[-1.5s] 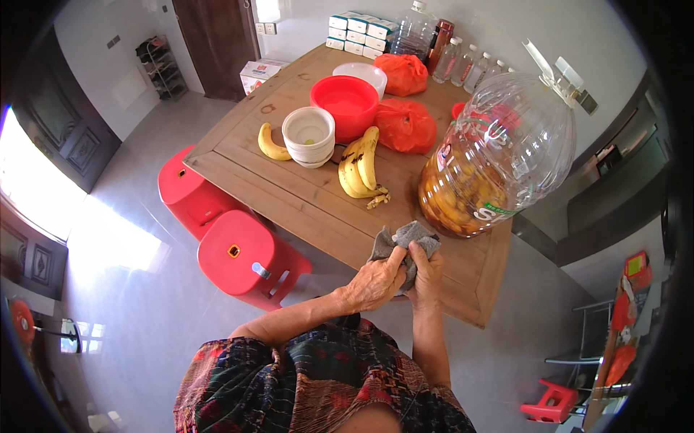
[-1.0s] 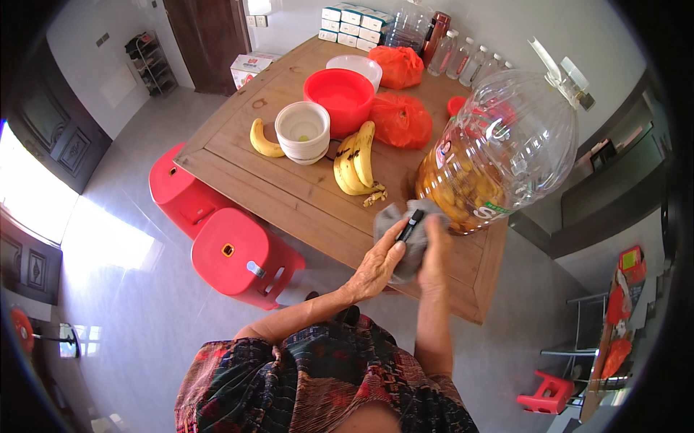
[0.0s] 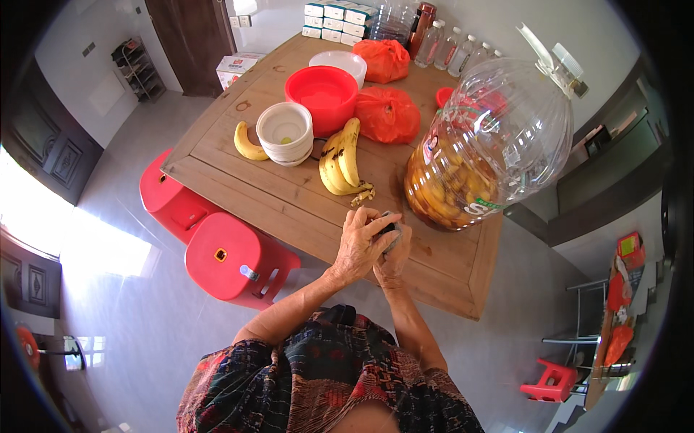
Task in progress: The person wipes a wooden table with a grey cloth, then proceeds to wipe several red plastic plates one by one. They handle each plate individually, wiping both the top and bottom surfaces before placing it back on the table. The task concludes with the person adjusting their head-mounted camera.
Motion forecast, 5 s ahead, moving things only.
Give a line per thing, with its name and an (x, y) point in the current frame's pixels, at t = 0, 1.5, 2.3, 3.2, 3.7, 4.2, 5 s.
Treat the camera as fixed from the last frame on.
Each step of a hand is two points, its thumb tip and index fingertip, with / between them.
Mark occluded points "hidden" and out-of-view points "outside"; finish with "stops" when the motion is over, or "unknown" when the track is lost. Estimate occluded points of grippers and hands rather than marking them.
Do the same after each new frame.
grey cloth: (390, 229) (370, 256) (393, 252) (363, 232) (376, 259) (353, 288) (369, 223)
slim black pen-like tool: (387, 227) (342, 270) (346, 260) (355, 213) (352, 240) (349, 230) (359, 211)
left hand: (391, 236)/(396, 215) (372, 255)/(360, 271) (361, 234)/(363, 230) (346, 206)/(358, 200) (341, 205)/(348, 192) (346, 209)/(352, 195) (350, 225)/(358, 209)
right hand: (369, 235)/(384, 221) (378, 268)/(378, 259) (409, 223)/(412, 213) (355, 250)/(364, 226) (379, 245)/(383, 242) (346, 257)/(357, 254) (376, 207)/(378, 210)

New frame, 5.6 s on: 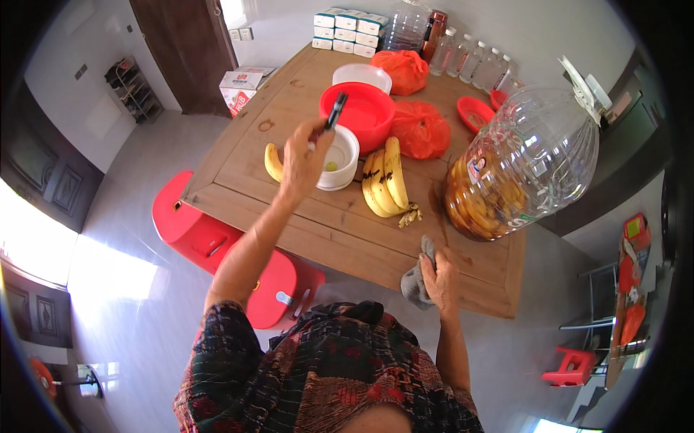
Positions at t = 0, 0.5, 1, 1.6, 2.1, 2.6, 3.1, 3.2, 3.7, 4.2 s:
grey cloth: (419, 278) (422, 271) (441, 270) (499, 249) (500, 228) (477, 255) (452, 285) (467, 279) (510, 241) (497, 257)
slim black pen-like tool: (334, 115) (361, 104) (369, 119) stops
left hand: (333, 136)/(332, 123) (345, 105)/(347, 99) (356, 105)/(357, 93) (427, 279)/(432, 259) (437, 282)/(439, 253) (445, 271)/(432, 243) (442, 264)/(427, 242) (440, 265)/(427, 243) (476, 282)/(468, 264) (477, 282)/(463, 264)
right hand: (420, 258)/(428, 258) (421, 258)/(432, 252) (441, 275)/(449, 262) (500, 245)/(503, 232) (503, 216)/(506, 206) (471, 248)/(478, 245) (449, 285)/(450, 268) (465, 282)/(467, 264) (507, 246)/(508, 235) (495, 272)/(494, 259)

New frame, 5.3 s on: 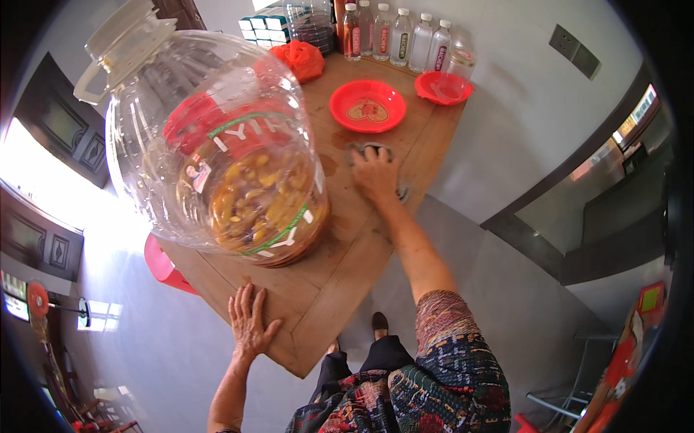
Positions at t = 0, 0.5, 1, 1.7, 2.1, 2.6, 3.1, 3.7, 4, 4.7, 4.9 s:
grey cloth: (375, 160) (368, 206) (412, 173) (281, 337) (259, 295) (212, 242) (294, 293) (365, 207) (346, 165) (398, 156) (401, 173)
left hand: (283, 321)/(262, 291) (280, 318)/(259, 291) (282, 317)/(262, 289) (253, 302)/(250, 284) (278, 331)/(248, 320) (299, 337)/(263, 325) (295, 330)/(260, 318) (310, 331)/(286, 314) (340, 309)/(316, 290) (339, 303)/(313, 287) (329, 302)/(302, 284)
right hand: (361, 168)/(360, 152) (369, 223)/(361, 208) (396, 181)/(402, 164) (284, 355)/(271, 341) (256, 311)/(245, 295) (209, 259)/(201, 242) (288, 311)/(277, 287) (356, 215)/(352, 194) (338, 178)/(331, 159) (384, 162)/(385, 146) (384, 183)/(389, 165)

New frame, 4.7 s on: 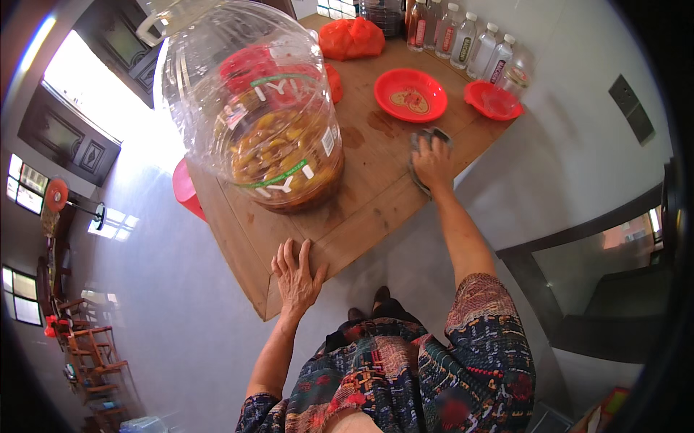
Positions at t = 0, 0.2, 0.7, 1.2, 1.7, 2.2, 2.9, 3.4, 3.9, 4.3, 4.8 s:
grey cloth: (428, 152) (425, 169) (299, 255) (388, 190) (449, 138) (447, 126) (449, 126) (418, 104) (381, 133) (414, 139) (388, 109)
red plastic plate with gold hearts: (410, 95) (410, 95) (410, 95) (410, 95) (410, 95) (405, 95) (389, 83) (422, 108) (425, 128) (409, 128) (425, 128)
left hand: (325, 267)/(307, 243) (316, 261)/(298, 237) (292, 257)/(277, 236) (354, 246)/(344, 225) (390, 136)/(374, 134) (368, 107)/(359, 108) (349, 99)/(339, 101) (377, 128)/(365, 120) (369, 145)/(366, 133) (365, 142)/(359, 131) (382, 138)/(375, 127)
right hand: (413, 154)/(419, 139) (406, 172)/(416, 157) (287, 274)/(282, 259) (384, 200)/(381, 186) (444, 137)/(441, 123) (443, 125)/(439, 113) (444, 133)/(441, 113) (423, 115)/(422, 93) (392, 143)/(381, 126) (417, 139)/(416, 127) (387, 122)/(382, 101)

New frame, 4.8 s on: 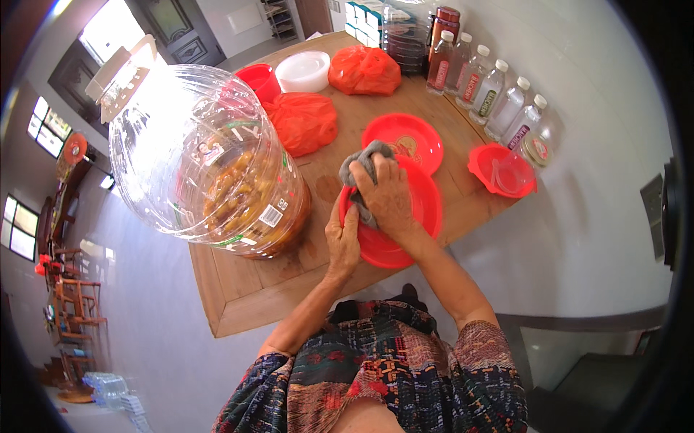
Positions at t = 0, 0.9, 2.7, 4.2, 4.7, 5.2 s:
grey cloth: (364, 173) (338, 177) (353, 177) (393, 166) (395, 223) (350, 181)
red plastic plate with gold hearts: (390, 211) (401, 194) (418, 201) (382, 200) (374, 176) (388, 176)
left hand: (349, 206)/(348, 189) (346, 202)/(339, 186) (345, 205)/(345, 190) (339, 202)/(336, 197) (330, 190)/(327, 184) (325, 198)/(342, 190)
right hand: (362, 187)/(358, 164) (351, 192)/(334, 178) (360, 200)/(349, 182) (383, 161)/(389, 133) (394, 203)/(408, 179) (352, 211)/(347, 180)

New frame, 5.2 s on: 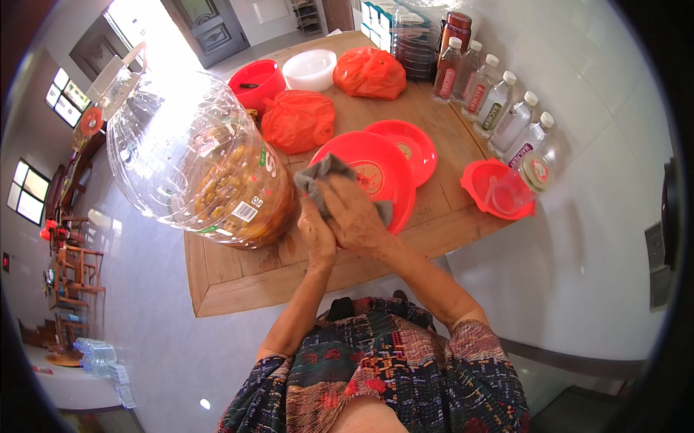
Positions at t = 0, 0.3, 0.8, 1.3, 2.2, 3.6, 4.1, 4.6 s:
grey cloth: (329, 184) (333, 204) (353, 209) (438, 201) (396, 146) (350, 191) (347, 198) (388, 155)
red plastic plate with gold hearts: (362, 184) (356, 194) (347, 192) (356, 183) (382, 213) (331, 219) (332, 225) (362, 214)
left hand: (303, 198)/(325, 192) (295, 201)/(319, 194) (293, 199)/(315, 197) (322, 191)/(323, 183) (345, 220)/(342, 195) (357, 231)/(354, 219) (358, 232)/(355, 218) (365, 264)/(363, 231)
right hand: (329, 214)/(324, 183) (341, 226)/(329, 201) (350, 236)/(353, 207) (409, 222)/(434, 195) (382, 155)/(378, 127) (346, 198)/(353, 161) (344, 215)/(345, 169) (375, 175)/(371, 140)

